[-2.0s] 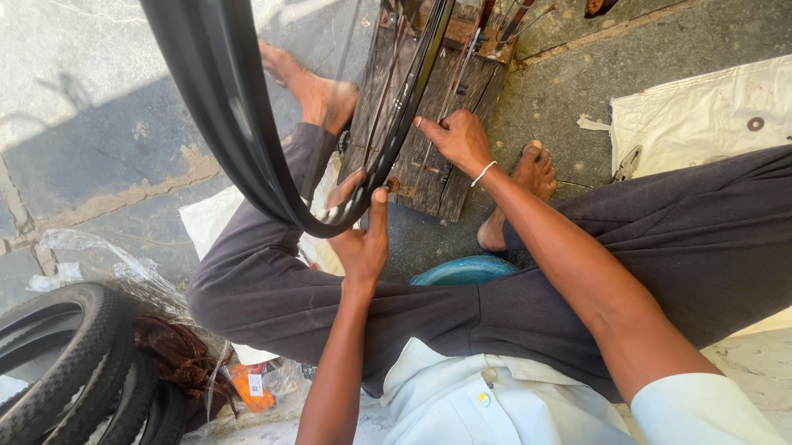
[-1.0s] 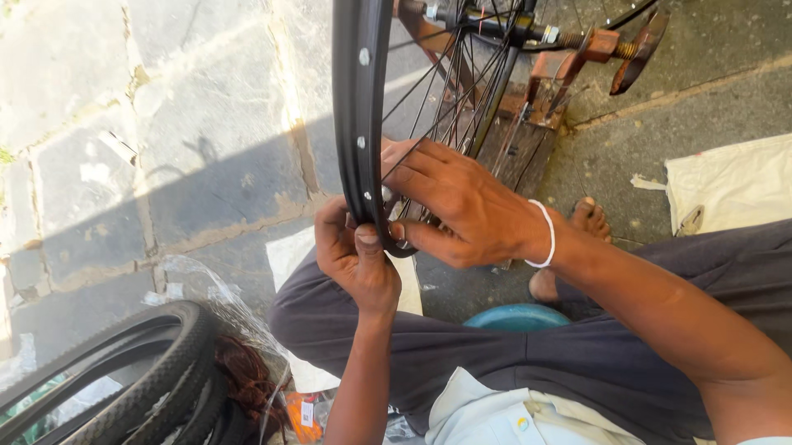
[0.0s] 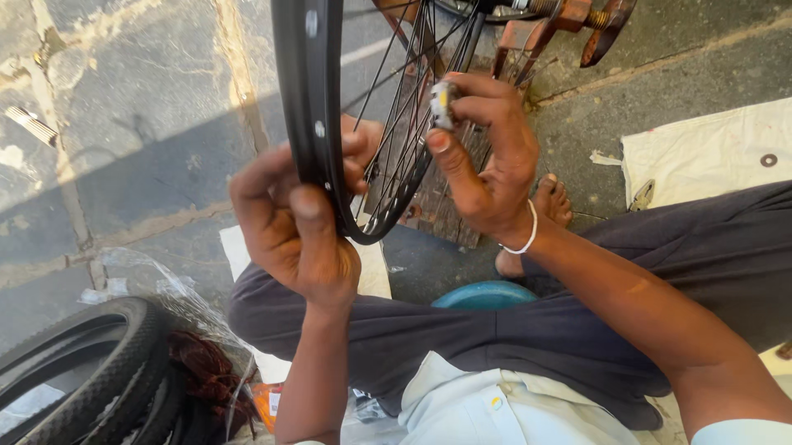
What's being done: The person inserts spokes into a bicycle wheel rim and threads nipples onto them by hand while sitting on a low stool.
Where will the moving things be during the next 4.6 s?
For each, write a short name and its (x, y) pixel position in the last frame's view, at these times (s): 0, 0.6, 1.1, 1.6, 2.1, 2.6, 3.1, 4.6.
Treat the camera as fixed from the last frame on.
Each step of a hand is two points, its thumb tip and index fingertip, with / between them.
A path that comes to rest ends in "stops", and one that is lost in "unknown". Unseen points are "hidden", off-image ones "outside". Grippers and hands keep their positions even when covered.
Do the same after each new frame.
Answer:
black spoked bicycle wheel: (377, 87) (382, 76) (365, 121) (350, 134) (356, 141) (391, 151) (403, 161) (403, 63)
small round metal spoke wrench: (442, 105) hidden hidden hidden hidden hidden hidden (374, 199)
left hand: (306, 215)/(305, 178) (382, 218)/(390, 218) (404, 210)/(408, 217) (421, 219)/(399, 203) (425, 221)/(411, 205) (370, 230)/(355, 227) (381, 215)/(351, 192) (350, 231)/(348, 200)
right hand: (440, 136)/(454, 115) (423, 160)/(465, 182) (436, 163)/(473, 188) (446, 167)/(478, 190) (445, 167)/(476, 189) (445, 166)/(475, 189) (443, 164)/(475, 185) (388, 222)/(359, 187)

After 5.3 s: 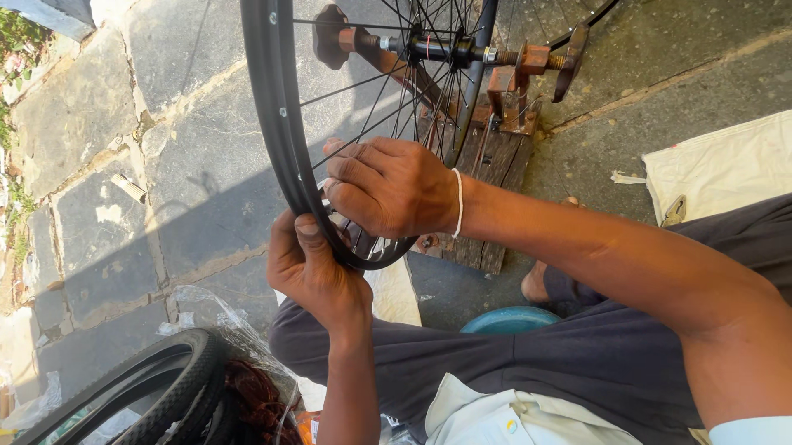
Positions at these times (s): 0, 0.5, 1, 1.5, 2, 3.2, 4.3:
black spoked bicycle wheel: (377, 99) (342, 115) (382, 139) (378, 158) (363, 165) (338, 174) (357, 160)
small round metal spoke wrench: (328, 198) (314, 155) (447, 194) (440, 195) (446, 193) (447, 193) (372, 224)
left hand: (306, 221)/(318, 208) (266, 161)/(244, 131) (330, 249)/(349, 245) (406, 246)/(413, 244) (415, 239)/(388, 223) (331, 205)/(291, 191) (356, 256)/(360, 241)
right hand: (337, 198)/(337, 185) (313, 177)/(315, 137) (441, 197)/(447, 187) (434, 205)/(435, 192) (444, 205)/(445, 193) (445, 205)/(447, 194) (390, 240)/(373, 222)

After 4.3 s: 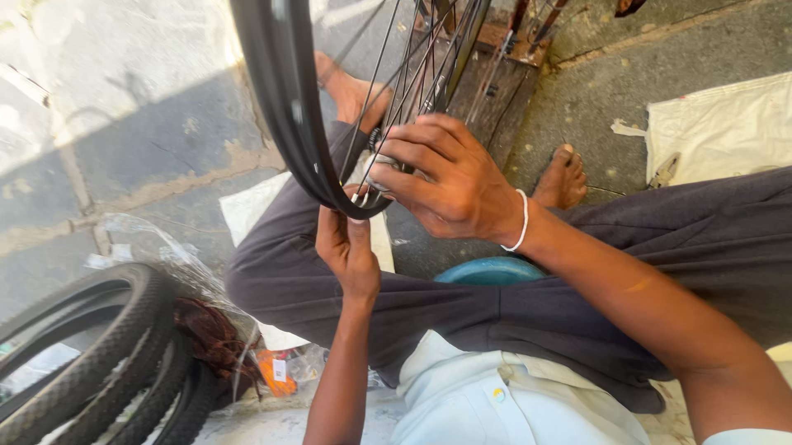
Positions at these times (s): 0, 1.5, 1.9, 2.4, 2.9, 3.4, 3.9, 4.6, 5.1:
black spoked bicycle wheel: (359, 80) outside outside outside (355, 67) (419, 71) (433, 67) (425, 59) (386, 71)
small round metal spoke wrench: (377, 171) hidden (333, 150) (345, 38) (552, 132) (517, 148) (505, 153) (391, 196) (387, 197)
left hand: (352, 210)/(354, 188) (300, 172)/(306, 176) (300, 166)/(317, 151) (272, 93)/(219, 40) (346, 101)/(360, 112) (389, 98)/(386, 104) (398, 102)/(395, 106) (391, 100)/(387, 108) (393, 102)/(388, 107)
right hand: (397, 192)/(381, 168) (354, 151)/(343, 120) (331, 143)/(321, 111) (368, 87)/(368, 51) (555, 144)/(557, 138) (521, 154)/(521, 151) (508, 161)/(509, 159) (370, 210)/(395, 198) (368, 193)/(384, 194)

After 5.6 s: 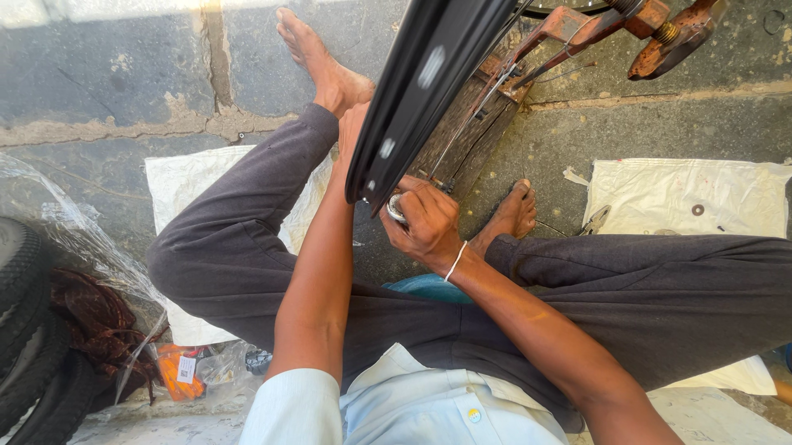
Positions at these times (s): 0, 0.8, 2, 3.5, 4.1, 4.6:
black spoked bicycle wheel: (421, 87) (446, 66) (449, 52) (427, 62) (426, 82) (436, 76)
small round metal spoke wrench: (397, 209) (397, 235) (433, 170) (605, 149) (496, 201) (452, 210)
left hand: (401, 100)/(379, 91) (410, 123)/(367, 79) (340, 216)/(364, 176) (323, 137)/(371, 139) (391, 114)/(379, 119) (393, 111)/(380, 123)
right hand: (382, 201)/(400, 205) (373, 225)/(411, 241) (431, 197)/(438, 156) (596, 156)/(604, 153) (495, 212)/(499, 211) (451, 221)/(451, 220)

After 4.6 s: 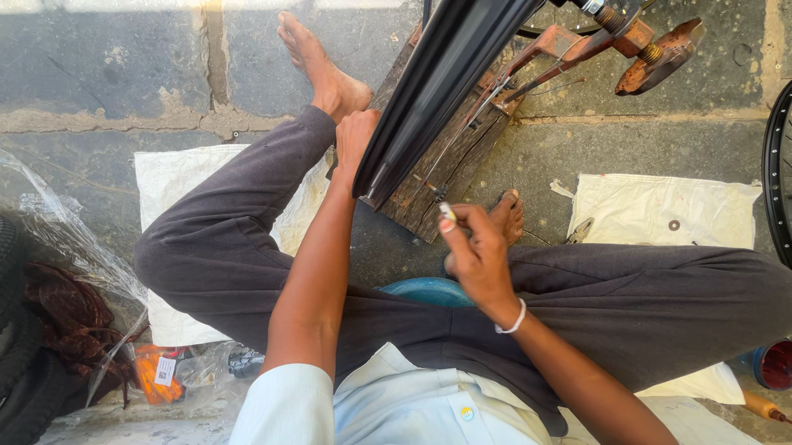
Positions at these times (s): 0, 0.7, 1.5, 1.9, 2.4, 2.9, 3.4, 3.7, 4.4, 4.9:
black spoked bicycle wheel: (433, 87) (436, 83) (441, 87) (457, 76) (424, 76) (427, 84) (447, 60) (513, 46) (604, 17) (421, 91)
small round metal spoke wrench: (447, 213) (395, 208) (418, 238) (403, 233) (400, 207) (401, 230) (437, 171) (430, 174) (480, 127) (617, 172)
left hand: (391, 118)/(377, 128) (392, 121)/(378, 130) (375, 22)/(277, 7) (410, 109)/(320, 49) (411, 142)/(363, 96) (404, 133)/(375, 106) (357, 183)/(373, 175) (386, 208)/(381, 175) (459, 123)/(461, 92) (342, 143)/(340, 143)
right hand: (446, 223)/(445, 222) (374, 204)/(397, 209) (380, 233)/(422, 245) (376, 217)/(412, 236) (390, 207)/(406, 202) (382, 229)/(404, 230) (432, 199)/(442, 163) (433, 217)/(429, 153) (440, 163)/(494, 129) (612, 186)/(617, 185)

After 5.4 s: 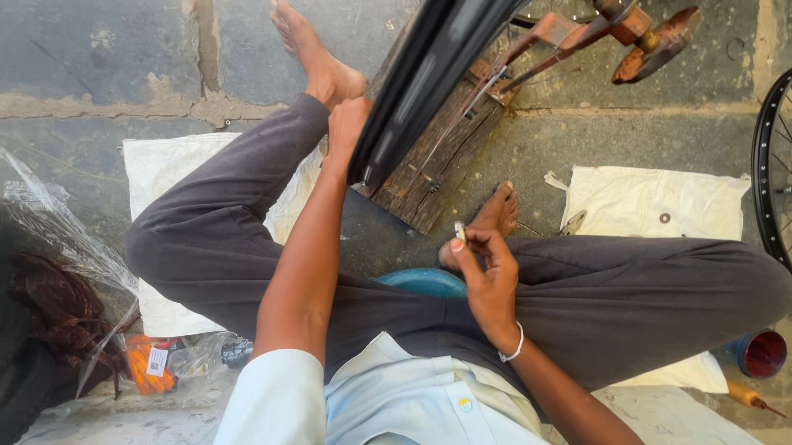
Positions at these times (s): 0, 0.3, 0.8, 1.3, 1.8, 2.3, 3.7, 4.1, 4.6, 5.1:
black spoked bicycle wheel: (427, 80) (453, 74) (454, 74) (444, 77) (426, 80) (433, 65) (418, 74) (427, 70) (462, 39) outside
small round metal spoke wrench: (460, 232) (436, 233) (426, 237) (416, 215) (386, 202) (393, 193) (392, 202) (406, 196) (416, 156) hidden
left hand: (382, 102)/(371, 111) (395, 110)/(384, 110) (397, 110)/(384, 111) (394, 110)/(385, 111) (380, 110)/(369, 118) (387, 115)/(374, 117) (388, 119)/(380, 114) (390, 111)/(385, 106) (358, 198)/(373, 177) (430, 119)/(421, 97)
right hand: (456, 243)/(462, 235) (432, 247)/(437, 236) (422, 252)/(427, 242) (411, 227)/(417, 223) (372, 193)/(391, 197) (377, 185)/(394, 185) (382, 196)/(399, 198) (390, 209)/(403, 196) (418, 183)/(419, 144) (455, 166)/(434, 83)

